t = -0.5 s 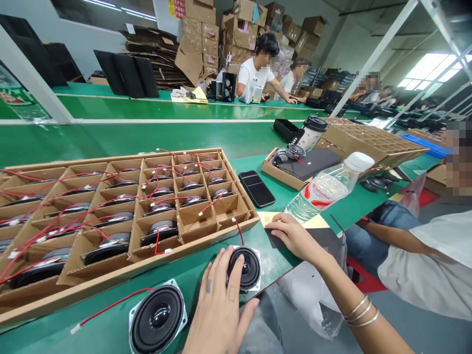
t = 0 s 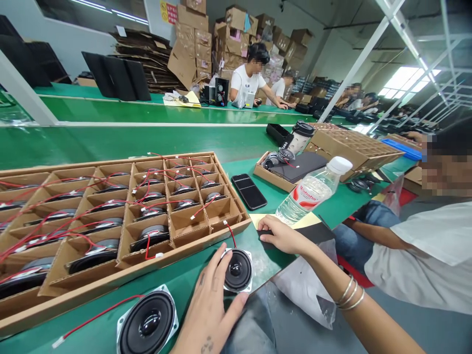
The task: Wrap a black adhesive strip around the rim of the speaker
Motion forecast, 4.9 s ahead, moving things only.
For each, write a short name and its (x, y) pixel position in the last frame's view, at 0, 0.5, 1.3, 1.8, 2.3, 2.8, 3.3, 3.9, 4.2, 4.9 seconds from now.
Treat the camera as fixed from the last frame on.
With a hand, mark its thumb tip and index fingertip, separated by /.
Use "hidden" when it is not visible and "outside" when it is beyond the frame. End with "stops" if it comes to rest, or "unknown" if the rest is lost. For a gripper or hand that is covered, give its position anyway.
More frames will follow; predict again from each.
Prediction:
round black speaker with metal frame and red wire: (237, 269) (239, 267) (237, 268) (235, 265) (231, 265) (235, 254) (246, 247) (233, 248) (228, 252) (236, 285)
thin black adhesive strip: hidden hidden hidden hidden hidden (309, 249) (310, 246) hidden hidden (248, 271)
left hand: (235, 285)/(232, 252) (233, 286)/(231, 253) (236, 282)/(232, 252) (234, 281)/(231, 253) (234, 279)/(231, 252) (232, 278)/(226, 249) (230, 276)/(218, 246) (231, 280)/(225, 247) (228, 286)/(228, 251) (234, 315)/(231, 272)
right hand: (263, 237)/(261, 233) (262, 236)/(256, 230) (332, 272)/(328, 264) (274, 231)/(270, 232) (273, 229)/(269, 231) (311, 245)/(303, 241) (331, 262)/(330, 247) unknown

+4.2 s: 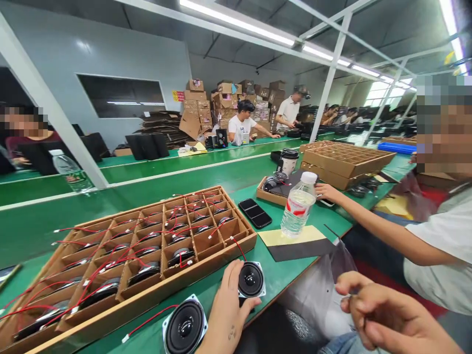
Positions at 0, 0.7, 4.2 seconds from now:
round black speaker with metal frame and red wire: (250, 279) (254, 297) (255, 284)
thin black adhesive strip: hidden (261, 275) (277, 258)
left hand: (247, 294)/(242, 263) (255, 320)/(248, 281) (256, 293)/(254, 264)

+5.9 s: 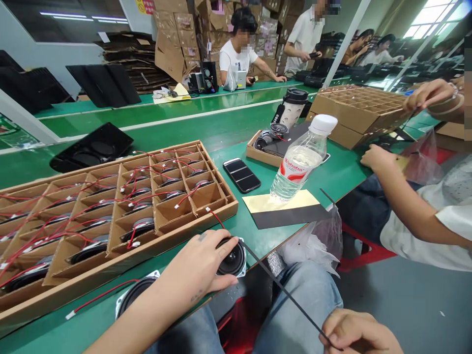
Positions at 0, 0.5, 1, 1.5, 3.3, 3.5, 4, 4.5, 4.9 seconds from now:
round black speaker with metal frame and red wire: (230, 257) (232, 261) (230, 264) (226, 263) (227, 263) (225, 265) (223, 269) stops
thin black adhesive strip: (282, 288) (276, 290) (272, 252) (260, 231) (257, 278) (258, 247) (246, 234) (244, 241) (245, 249)
left hand: (231, 277)/(237, 240) (239, 277)/(237, 243) (218, 293)/(230, 247) (224, 303)/(223, 244) (238, 280)/(239, 236) (225, 307)/(232, 233) (223, 300)/(226, 247) (213, 300)/(219, 249) (216, 299)/(223, 246)

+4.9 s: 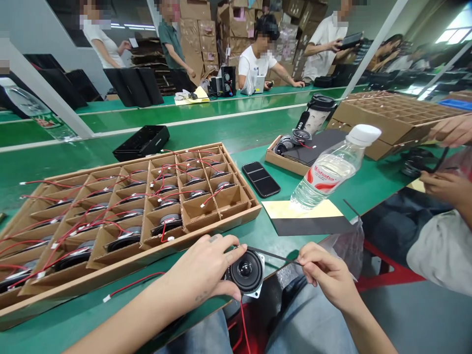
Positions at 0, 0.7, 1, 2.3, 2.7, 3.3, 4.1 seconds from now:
thin black adhesive strip: (269, 254) (271, 264) (270, 270) (256, 243) (254, 246) (254, 255) (253, 257)
left hand: (241, 300)/(247, 248) (244, 304)/(250, 251) (245, 302)/(250, 251) (241, 287)/(246, 246) (239, 286)/(243, 245) (243, 285)/(247, 246) (245, 287)/(241, 242)
right hand: (305, 261)/(300, 265) (296, 279)/(290, 284) (291, 288)/(285, 293) (270, 239)/(268, 246) (267, 248)/(265, 253) (259, 257)/(257, 259) (268, 274)/(259, 264)

